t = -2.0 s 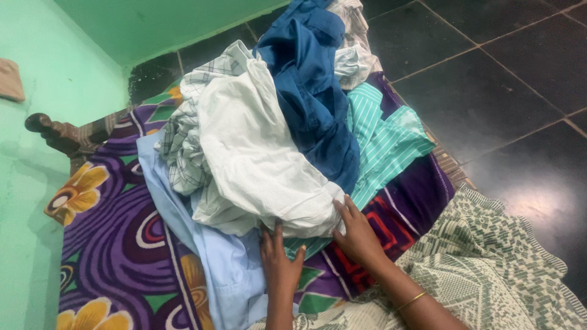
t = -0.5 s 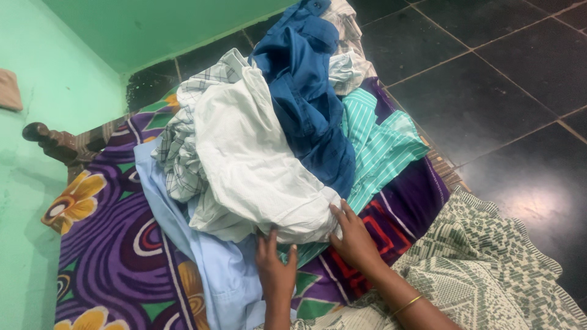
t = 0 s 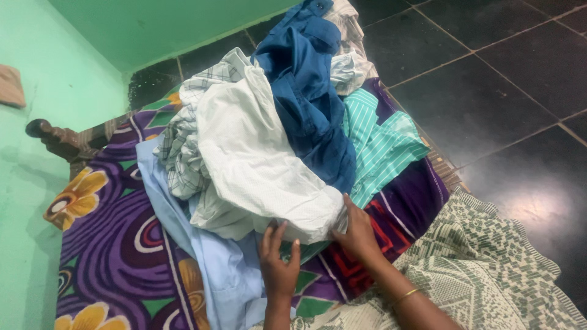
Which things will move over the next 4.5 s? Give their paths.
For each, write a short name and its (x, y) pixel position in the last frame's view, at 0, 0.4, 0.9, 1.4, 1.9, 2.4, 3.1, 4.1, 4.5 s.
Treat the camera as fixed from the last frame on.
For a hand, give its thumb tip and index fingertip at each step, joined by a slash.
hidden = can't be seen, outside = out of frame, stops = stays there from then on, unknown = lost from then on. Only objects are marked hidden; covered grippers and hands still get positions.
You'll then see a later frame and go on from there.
white long-sleeved shirt with dark trim: (258, 166) (255, 171) (247, 171) (254, 179) (259, 180) (270, 187) (218, 56) (295, 184) (282, 155)
left hand: (296, 242)/(285, 224) (317, 261)/(290, 224) (279, 258)/(277, 257) (309, 262)/(308, 245) (298, 268)/(275, 258) (299, 283)/(290, 254) unknown
right hand: (332, 232)/(348, 195) (326, 234)/(325, 221) (328, 249)/(311, 237) (330, 247)/(324, 229) (326, 267)/(331, 249) (384, 199)/(397, 190) outside outside outside

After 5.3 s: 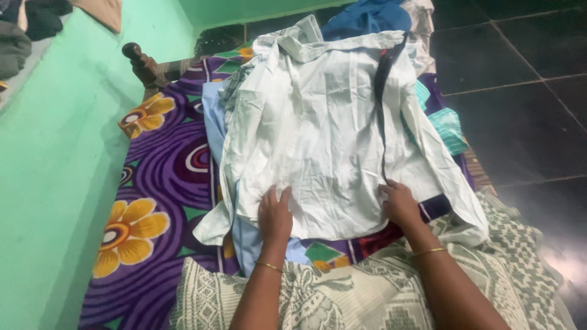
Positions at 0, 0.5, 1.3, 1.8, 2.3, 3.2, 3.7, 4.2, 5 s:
left hand: (284, 206)/(285, 189) (271, 209)/(271, 204) (290, 215)/(289, 200) (279, 210)/(283, 199) (266, 214)/(269, 203) (327, 186)/(323, 177) (329, 178)/(325, 177) (338, 195)/(335, 194) (342, 199)/(338, 199)
right hand: (386, 203)/(380, 187) (396, 203)/(399, 197) (404, 200)/(402, 194) (395, 190)/(401, 190) (373, 215)/(369, 213) (354, 185)/(353, 183) (357, 194)/(357, 193) (350, 205)/(350, 202) (349, 201)/(346, 200)

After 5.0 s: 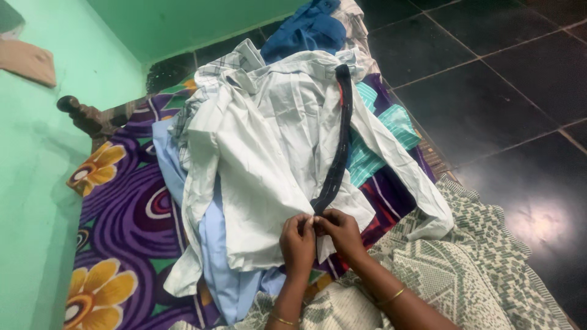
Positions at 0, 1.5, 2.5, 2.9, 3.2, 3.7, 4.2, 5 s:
left hand: (310, 220)/(307, 219) (303, 213)/(306, 214) (314, 233)/(313, 232) (313, 226)/(311, 226) (310, 225)/(312, 224) (308, 225)/(310, 225) (307, 228)/(310, 226) (314, 228)/(314, 225)
right hand: (319, 219)/(317, 218) (314, 216)/(314, 216) (320, 237)/(322, 228) (317, 231)/(319, 223) (317, 231)/(318, 222) (319, 230)/(317, 222) stops

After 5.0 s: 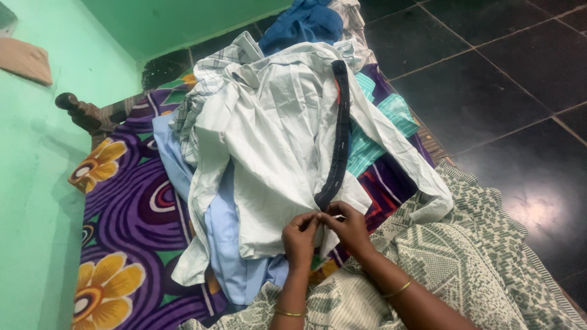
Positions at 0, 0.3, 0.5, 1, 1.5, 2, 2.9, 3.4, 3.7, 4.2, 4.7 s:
left hand: (317, 217)/(317, 213) (312, 214)/(313, 213) (304, 210)/(306, 212) (316, 215)/(316, 212) (319, 215)/(318, 213) (318, 217)/(318, 213) (313, 216)/(315, 215) (315, 216)/(316, 214) (324, 217)/(327, 215) (317, 211)/(319, 210) (319, 212)/(320, 210)
right hand: (322, 215)/(325, 211) (333, 206)/(328, 209) (335, 203)/(329, 207) (327, 215)/(325, 214) (330, 214)/(326, 212) (329, 215)/(325, 212) (320, 222)/(319, 215) (326, 216)/(324, 213) (329, 210)/(327, 209) stops

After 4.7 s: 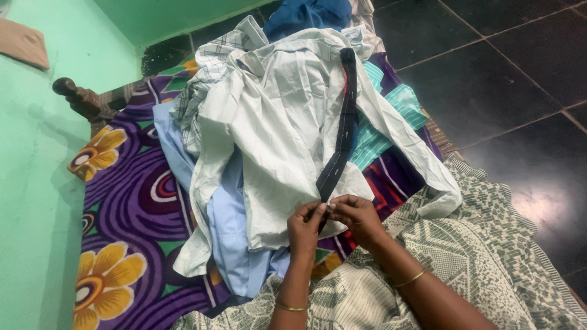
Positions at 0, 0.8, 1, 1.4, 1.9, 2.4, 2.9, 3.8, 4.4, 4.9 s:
left hand: (323, 205)/(324, 204) (318, 205)/(320, 205) (318, 208)/(319, 207) (314, 207)/(317, 207) (309, 204)/(315, 209) (318, 207)/(318, 206) (316, 206)/(316, 205) (318, 205)/(320, 204) (320, 207)/(322, 205) (326, 208)/(326, 207)
right hand: (334, 205)/(332, 204) (330, 206)/(328, 203) (328, 208)/(329, 204) (327, 206)/(327, 203) (317, 212)/(326, 204) (325, 206)/(328, 204) (324, 208)/(325, 206) (330, 208)/(327, 205) stops

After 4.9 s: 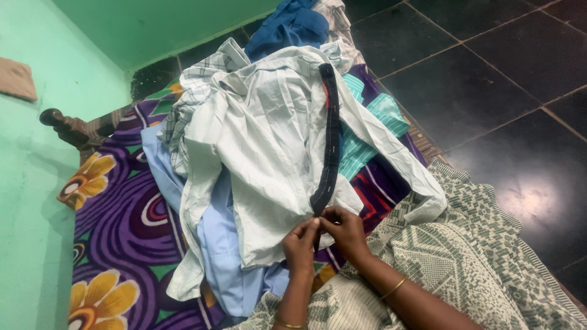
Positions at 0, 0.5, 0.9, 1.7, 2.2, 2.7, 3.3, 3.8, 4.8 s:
white long-sleeved shirt with dark trim: (271, 154) (270, 155) (272, 155) (275, 155) (274, 161) (280, 172) (282, 165) (279, 158) (283, 168)
left hand: (315, 221)/(316, 220) (303, 220)/(308, 221) (304, 220)/(309, 222) (270, 224)/(258, 217) (242, 245)/(250, 234) (237, 269)/(235, 253) (289, 196)/(284, 188) (292, 197)/(287, 195) (293, 217)/(288, 218)
right hand: (320, 218)/(321, 215) (312, 225)/(312, 221) (316, 220)/(316, 219) (358, 191)/(358, 183) (368, 191)/(369, 182) (425, 284)/(399, 246) (398, 190)/(370, 180) (315, 197)/(327, 197) (346, 200)/(347, 198)

